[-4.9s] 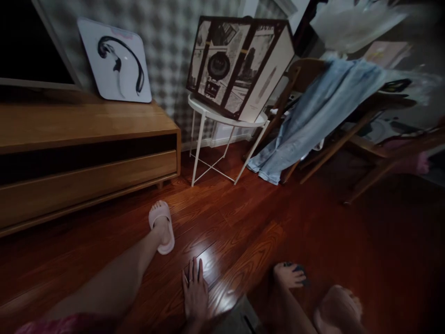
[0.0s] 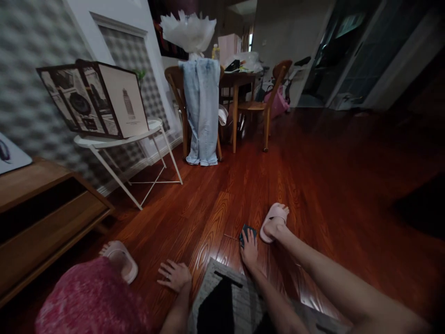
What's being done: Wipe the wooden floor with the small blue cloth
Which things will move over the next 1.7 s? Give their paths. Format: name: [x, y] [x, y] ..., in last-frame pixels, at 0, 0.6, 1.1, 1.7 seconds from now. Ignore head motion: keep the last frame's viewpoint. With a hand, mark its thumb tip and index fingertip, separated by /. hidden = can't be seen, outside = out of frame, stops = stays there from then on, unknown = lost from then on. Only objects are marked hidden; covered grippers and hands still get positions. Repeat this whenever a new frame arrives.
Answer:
small blue cloth: [247, 234] [247, 242] [226, 241] [255, 228]
left hand: [177, 265]/[167, 261] [198, 259]/[188, 252] [200, 260]/[193, 251] [211, 237]/[210, 225]
right hand: [242, 245]/[242, 231] [240, 249]/[240, 236] [222, 255]/[216, 241] [250, 234]/[248, 225]

